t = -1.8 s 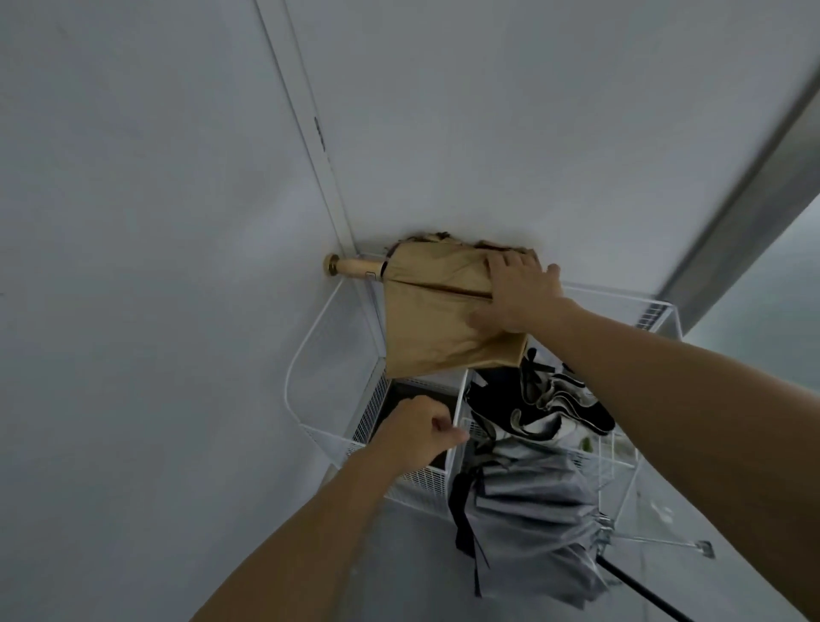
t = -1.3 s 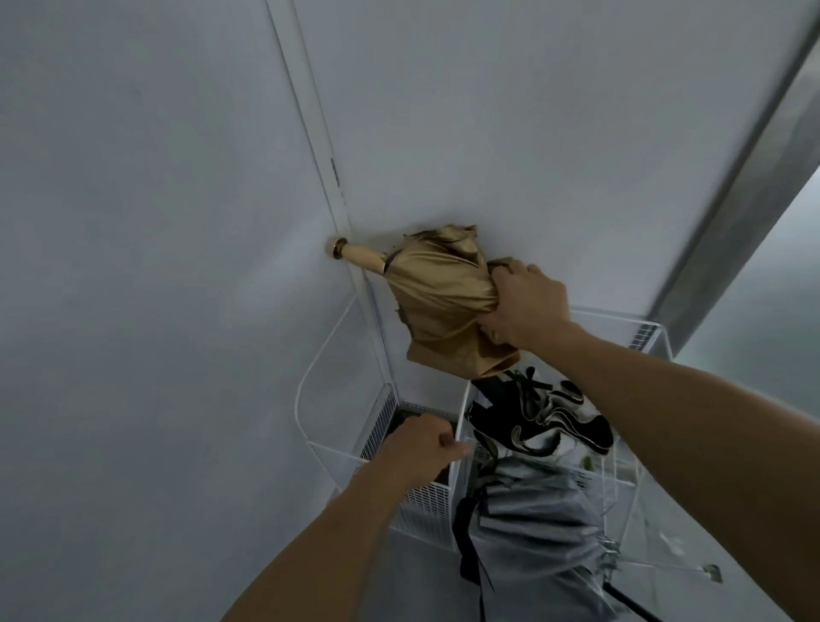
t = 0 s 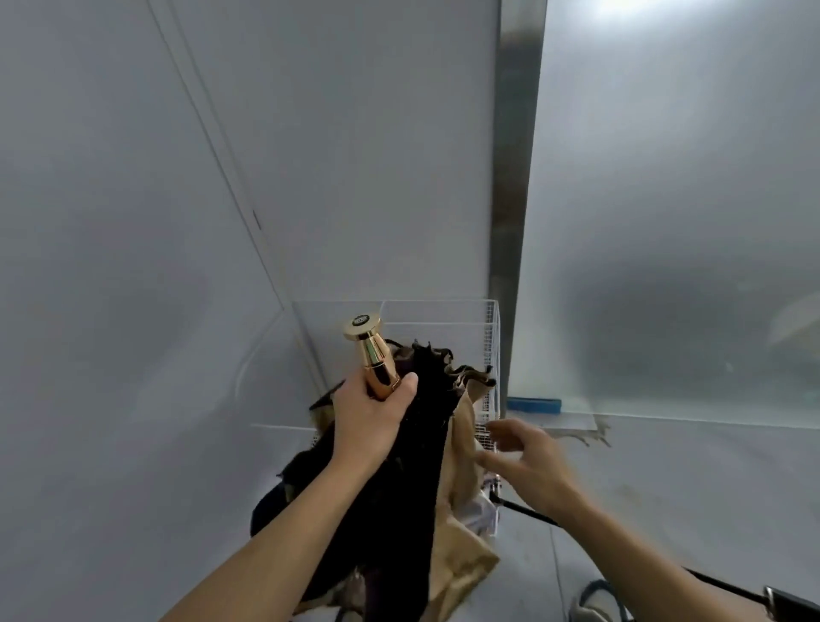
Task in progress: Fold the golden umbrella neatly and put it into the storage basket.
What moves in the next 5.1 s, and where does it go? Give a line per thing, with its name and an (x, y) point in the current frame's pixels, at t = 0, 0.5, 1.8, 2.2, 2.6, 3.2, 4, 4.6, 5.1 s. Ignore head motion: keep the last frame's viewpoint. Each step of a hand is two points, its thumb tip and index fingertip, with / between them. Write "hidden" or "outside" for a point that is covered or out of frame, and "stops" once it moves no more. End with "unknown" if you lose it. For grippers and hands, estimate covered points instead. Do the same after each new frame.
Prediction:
golden folding umbrella: (400, 481) (376, 487) (398, 468) (395, 457) (400, 456) (403, 457) (396, 451) (406, 448) (403, 448)
left hand: (412, 375)/(392, 392) (357, 396)/(353, 411) (388, 388)/(396, 389) (372, 380)/(379, 390) (393, 379)/(395, 397) (393, 377)/(386, 392) (387, 382)/(380, 398) (384, 385)/(385, 390) (388, 379)/(386, 385)
right hand: (472, 457)/(476, 426) (417, 468)/(415, 463) (424, 439)/(410, 431) (422, 427)/(419, 423) (417, 433)/(431, 443) (413, 480)/(416, 425) (437, 460)/(432, 438) (469, 404)/(482, 405) (436, 421)/(422, 424)

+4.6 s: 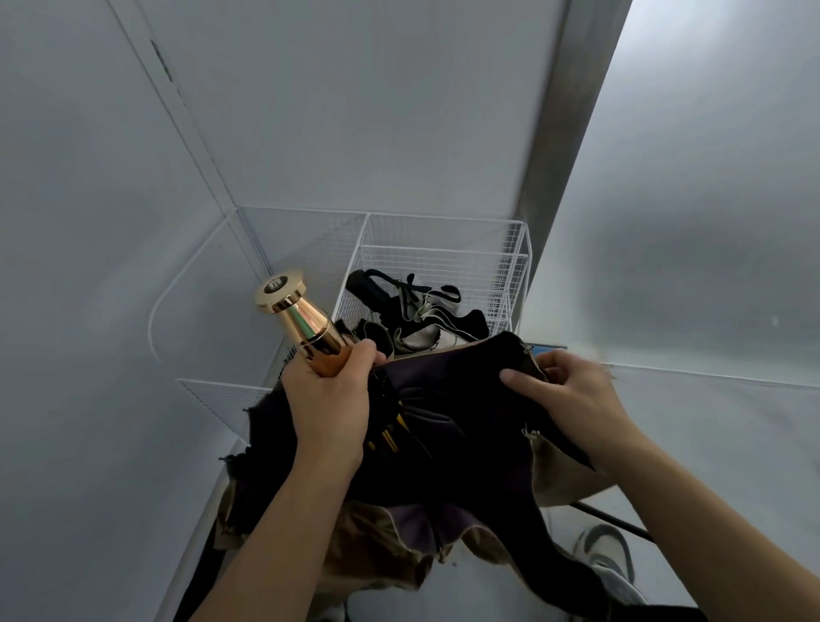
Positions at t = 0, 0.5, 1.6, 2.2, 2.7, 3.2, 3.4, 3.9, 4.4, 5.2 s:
golden folding umbrella: (404, 449) (399, 454) (376, 444) (395, 442) (410, 460) (416, 461) (415, 456) (405, 462) (389, 456) (408, 452)
left hand: (368, 345)/(370, 352) (375, 337)/(373, 348) (335, 323)/(326, 346) (349, 318)/(344, 339) (416, 358)/(391, 357) (411, 370)/(393, 354) (418, 370)/(391, 352) (409, 361)/(393, 362) (383, 354)/(375, 366) (388, 338)/(386, 350)
right hand: (497, 376)/(514, 376) (449, 403)/(427, 407) (482, 393)/(477, 396) (471, 391)/(455, 384) (436, 416)/(429, 414) (441, 474)/(438, 375) (436, 459)/(433, 398) (451, 432)/(431, 396) (506, 374)/(506, 380) (453, 401)/(445, 390)

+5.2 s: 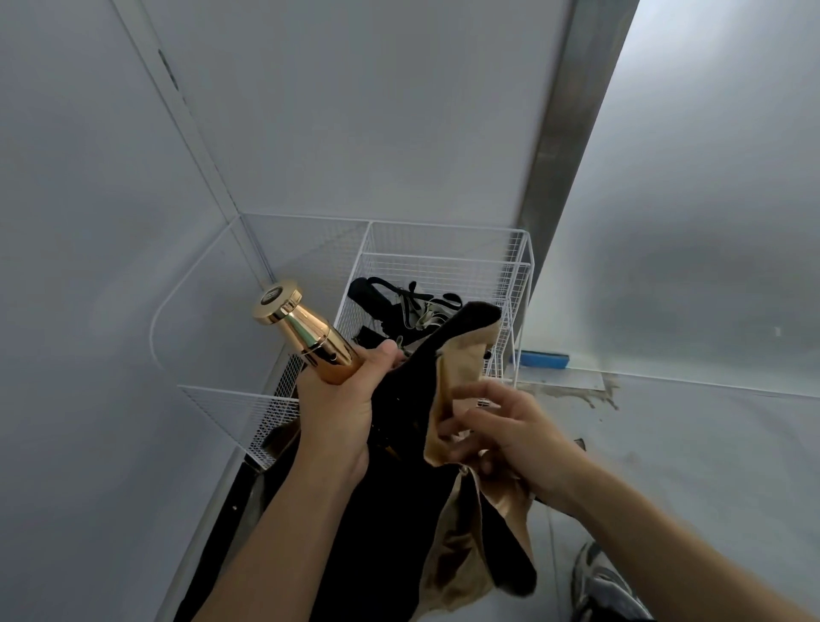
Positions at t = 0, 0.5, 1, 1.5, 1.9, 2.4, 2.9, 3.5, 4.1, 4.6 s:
golden folding umbrella: (410, 462) (397, 458) (386, 455) (411, 463) (415, 464) (414, 465) (428, 481) (398, 477) (408, 458) (420, 465)
left hand: (391, 346)/(389, 358) (386, 338)/(375, 363) (343, 329)/(336, 352) (409, 369)/(396, 364) (437, 360)/(405, 363) (414, 367)/(398, 362) (436, 374)/(427, 362) (374, 341)/(359, 362) (365, 338)/(355, 358) (421, 348)/(395, 361)
right hand: (455, 410)/(447, 399) (444, 402)/(431, 396) (470, 407)/(450, 400) (430, 424)/(427, 403) (422, 437)/(440, 387) (423, 489)/(431, 385) (457, 506)/(441, 478) (475, 420)/(480, 435) (500, 365)/(489, 390) (444, 410)/(425, 395)

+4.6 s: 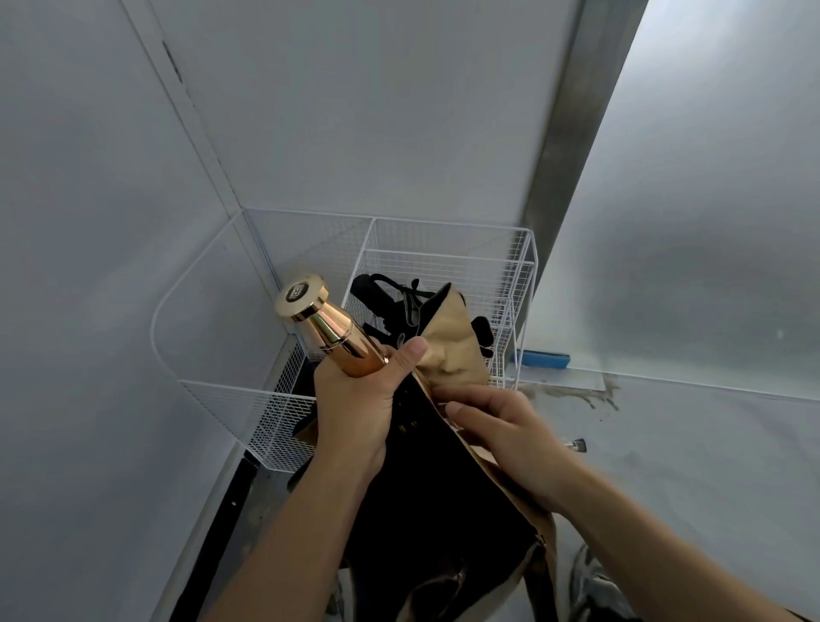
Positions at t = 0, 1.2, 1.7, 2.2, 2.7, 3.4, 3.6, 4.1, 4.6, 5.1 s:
golden folding umbrella: (423, 462) (421, 479) (411, 460) (422, 469) (415, 468) (413, 452) (408, 454) (430, 469) (402, 462) (399, 449)
left hand: (425, 344)/(399, 357) (417, 352)/(417, 364) (384, 336)/(374, 348) (428, 349)/(412, 359) (406, 350)/(418, 355) (406, 331)/(385, 353) (400, 345)/(392, 355) (442, 361)/(412, 357) (414, 351)/(404, 358) (396, 344)/(383, 361)
right hand: (447, 407)/(427, 392) (474, 462)/(452, 410) (528, 357)/(518, 384) (442, 425)/(427, 431) (515, 384)/(508, 373) (442, 410)/(421, 407) (421, 426)/(410, 403) (435, 497)/(440, 457) (446, 428)/(431, 389) (526, 361)/(524, 360)

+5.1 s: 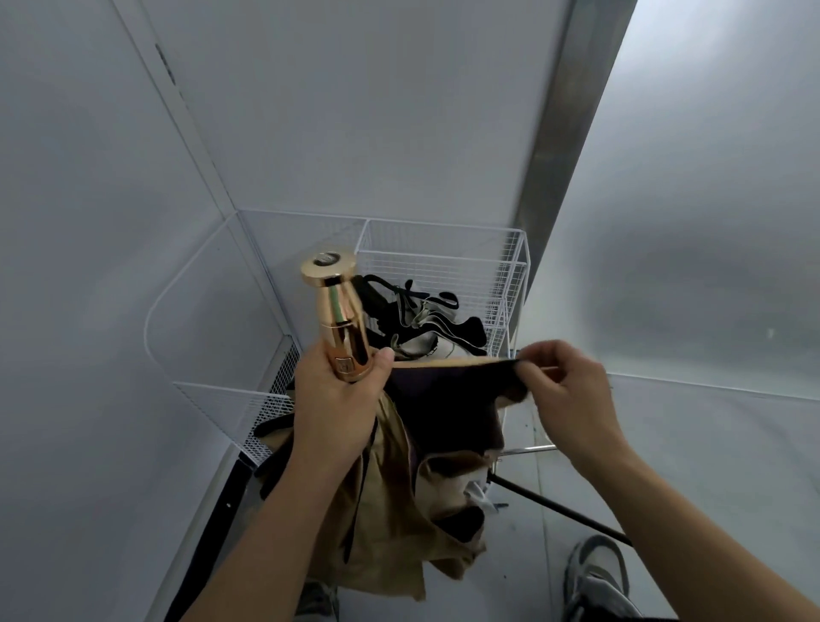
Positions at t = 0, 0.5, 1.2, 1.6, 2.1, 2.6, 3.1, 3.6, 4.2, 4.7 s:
golden folding umbrella: (391, 449) (405, 447) (391, 450) (382, 451) (410, 468) (365, 452) (403, 464) (367, 456) (399, 470) (387, 467)
left hand: (387, 344)/(374, 361) (403, 335)/(391, 356) (375, 344)/(361, 358) (359, 340)/(339, 356) (390, 351)/(366, 356) (306, 351)/(283, 364) (366, 341)/(353, 358) (310, 337)/(297, 353) (380, 351)/(365, 364) (344, 344)/(327, 359)
right hand: (517, 360)/(515, 359) (452, 404)/(447, 408) (502, 389)/(485, 386) (446, 409)/(482, 347) (477, 365)/(489, 388) (439, 464)/(416, 404) (475, 375)/(477, 402) (474, 401)/(478, 428) (468, 379)/(463, 397) (460, 389)/(459, 388)

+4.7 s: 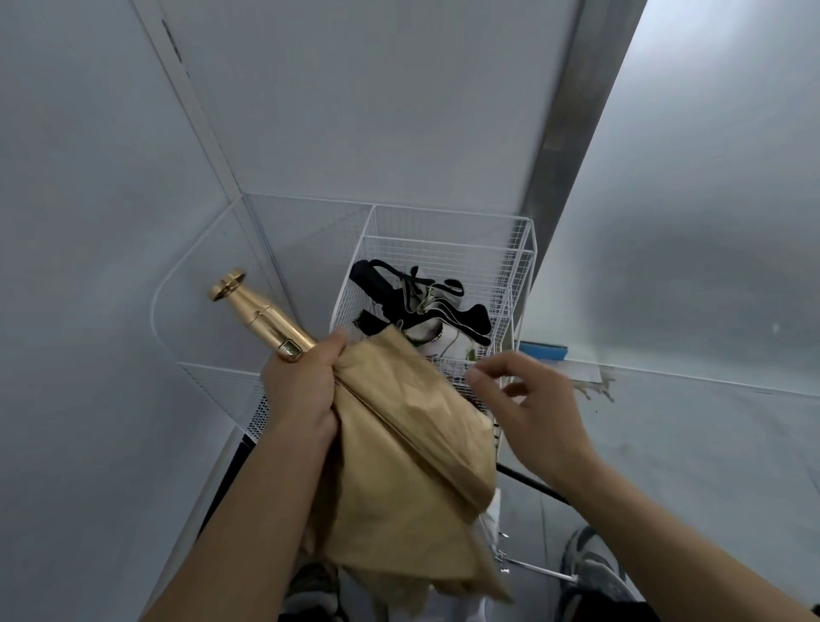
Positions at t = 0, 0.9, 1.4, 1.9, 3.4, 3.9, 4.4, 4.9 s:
golden folding umbrella: (391, 449) (412, 485) (420, 571) (411, 550) (356, 483) (360, 473) (369, 454) (409, 475)
gray folding umbrella: (484, 564) (484, 564) (484, 564) (466, 508) (433, 413) (438, 408) (448, 401) hidden
left hand: (350, 327)/(333, 341) (406, 363)/(386, 372) (418, 463)/(404, 468) (408, 469)/(399, 475) (371, 389)/(354, 394) (360, 370)/(346, 376) (347, 351)/(324, 355) (423, 365)/(390, 371)
right hand: (465, 372)/(464, 372) (445, 423)/(450, 433) (456, 529)/(460, 534) (462, 566)/(478, 508) (454, 398)/(454, 395) (454, 432)/(454, 387) (423, 418)/(444, 376) (450, 377)/(451, 379)

